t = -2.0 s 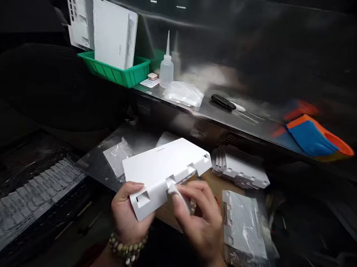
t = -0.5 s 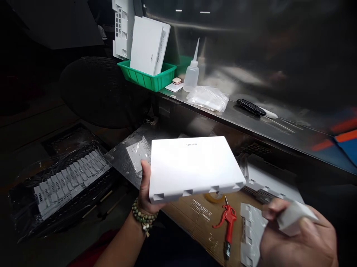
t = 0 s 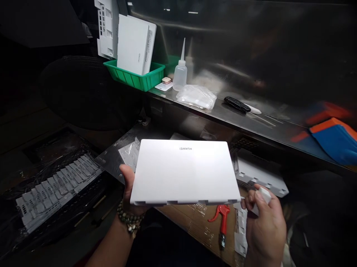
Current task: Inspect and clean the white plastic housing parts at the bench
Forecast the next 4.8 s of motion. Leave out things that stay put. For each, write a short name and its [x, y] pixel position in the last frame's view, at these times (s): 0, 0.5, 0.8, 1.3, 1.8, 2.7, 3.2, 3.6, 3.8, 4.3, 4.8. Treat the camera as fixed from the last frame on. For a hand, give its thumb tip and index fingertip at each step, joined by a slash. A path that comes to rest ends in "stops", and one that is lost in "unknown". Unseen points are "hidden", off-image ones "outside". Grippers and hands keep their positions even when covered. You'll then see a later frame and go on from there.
white plastic housing cover: [185, 172] [189, 172] [189, 170] [184, 156] [179, 169] [181, 174] [186, 174] [190, 162] [192, 163] [187, 168] [182, 169]
small white wiping pad: [262, 197] [259, 197] [257, 197] [256, 195] [236, 191] [228, 190] [249, 188] [242, 182] [249, 183] [197, 197] [174, 203]
left hand: [124, 161]/[154, 154] [151, 150]/[161, 154] [151, 151]/[168, 152] [139, 148]/[160, 144] [120, 162]/[151, 150] [149, 165]/[161, 158] [165, 182]/[172, 176] [165, 171]/[164, 150] [145, 149]/[159, 142] [178, 161]/[187, 152] [177, 164]/[178, 147]
right hand: [255, 192]/[256, 185] [250, 194]/[254, 188] [249, 193]/[253, 187] [244, 187]/[246, 185] [231, 185]/[222, 180] [219, 188]/[215, 183] [244, 181]/[235, 180] [233, 180]/[230, 174] [236, 181]/[234, 174] [195, 200]/[193, 189] [179, 206]/[172, 202]

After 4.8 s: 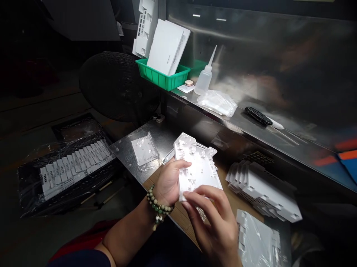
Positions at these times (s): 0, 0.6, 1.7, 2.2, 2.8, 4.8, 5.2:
white plastic housing cover: [196, 169] [198, 164] [178, 178] [186, 191] [188, 194] [98, 200] [94, 194]
small white wiping pad: [189, 199] [212, 193] [256, 187] [240, 173] [201, 171] [212, 192] [212, 192]
red air blow gun: [225, 223] [225, 223] [225, 223] [225, 223] [225, 223] [138, 224] [142, 222]
left hand: [193, 164]/[194, 148] [186, 161]/[190, 152] [152, 171]/[161, 155] [166, 186]/[168, 165] [193, 197]/[186, 166] [91, 202]/[95, 201] [94, 197]/[96, 195]
right hand: [192, 203]/[187, 197] [220, 198]/[217, 192] [265, 191]/[263, 185] [248, 178]/[246, 174] [207, 179]/[206, 173] [139, 227]/[147, 225] [141, 231]/[149, 228]

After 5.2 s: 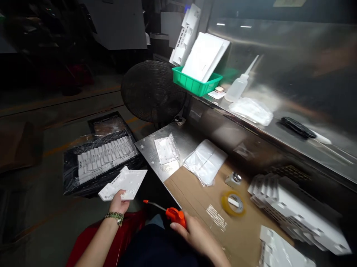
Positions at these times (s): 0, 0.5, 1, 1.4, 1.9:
white plastic housing cover: [124, 184] [149, 165] [201, 212] [232, 241] [231, 222]
red air blow gun: [175, 217] [221, 222] [227, 212] [227, 212] hidden
left hand: [124, 187]/[126, 185] [144, 177]/[145, 170] [195, 187]/[193, 187] [197, 162]/[195, 160] unknown
right hand: [173, 224]/[178, 224] [218, 217]/[219, 225] [230, 228]/[219, 220] outside/[251, 262] [260, 243]/[248, 237]

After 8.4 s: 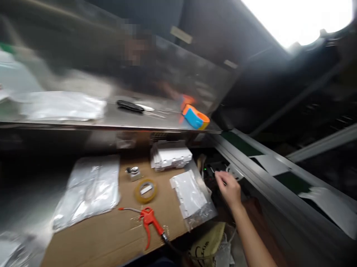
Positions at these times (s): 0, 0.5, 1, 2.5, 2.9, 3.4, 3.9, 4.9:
white plastic housing cover: [272, 163] [281, 161] [241, 170] [132, 208] [126, 203] [127, 208] [128, 211] [113, 216]
right hand: [217, 177]/[214, 174] [263, 155]/[267, 155] [257, 182]/[253, 172] [180, 199]/[176, 192] [186, 193]/[179, 181] [187, 198]/[182, 186] [185, 205]/[177, 194] [167, 193]/[166, 188]

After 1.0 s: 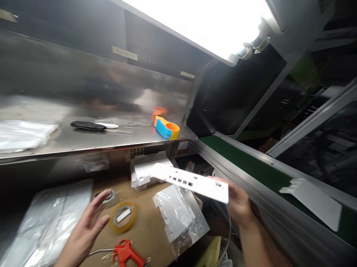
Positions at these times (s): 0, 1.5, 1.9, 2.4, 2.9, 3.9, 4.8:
white plastic housing cover: [191, 182] outside outside outside outside outside outside
right hand: [221, 190]/[216, 179] [138, 227]/[130, 220] [148, 216]/[144, 203] [147, 223]/[143, 208] [138, 235]/[134, 222] [124, 221]/[123, 216] [111, 221]/[115, 218]

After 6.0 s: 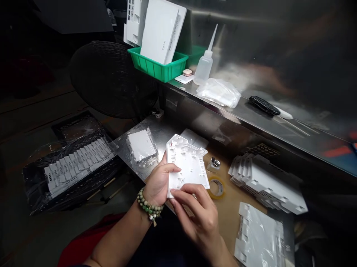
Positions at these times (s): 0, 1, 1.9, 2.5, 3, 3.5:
white plastic housing cover: [187, 167] [184, 163] [186, 178] [196, 185] [200, 193] [200, 184]
small white wiping pad: [171, 194] [252, 200] [268, 178] [254, 170] [216, 170] [218, 173]
left hand: [182, 169]/[176, 143] [162, 165]/[165, 144] [160, 180]/[164, 149] [174, 187]/[177, 158] [201, 201]/[197, 166] [197, 198]/[201, 168]
right hand: [178, 202]/[172, 192] [253, 206]/[253, 200] [270, 185]/[272, 178] [257, 175]/[257, 170] [219, 177]/[217, 171] [222, 180]/[220, 174]

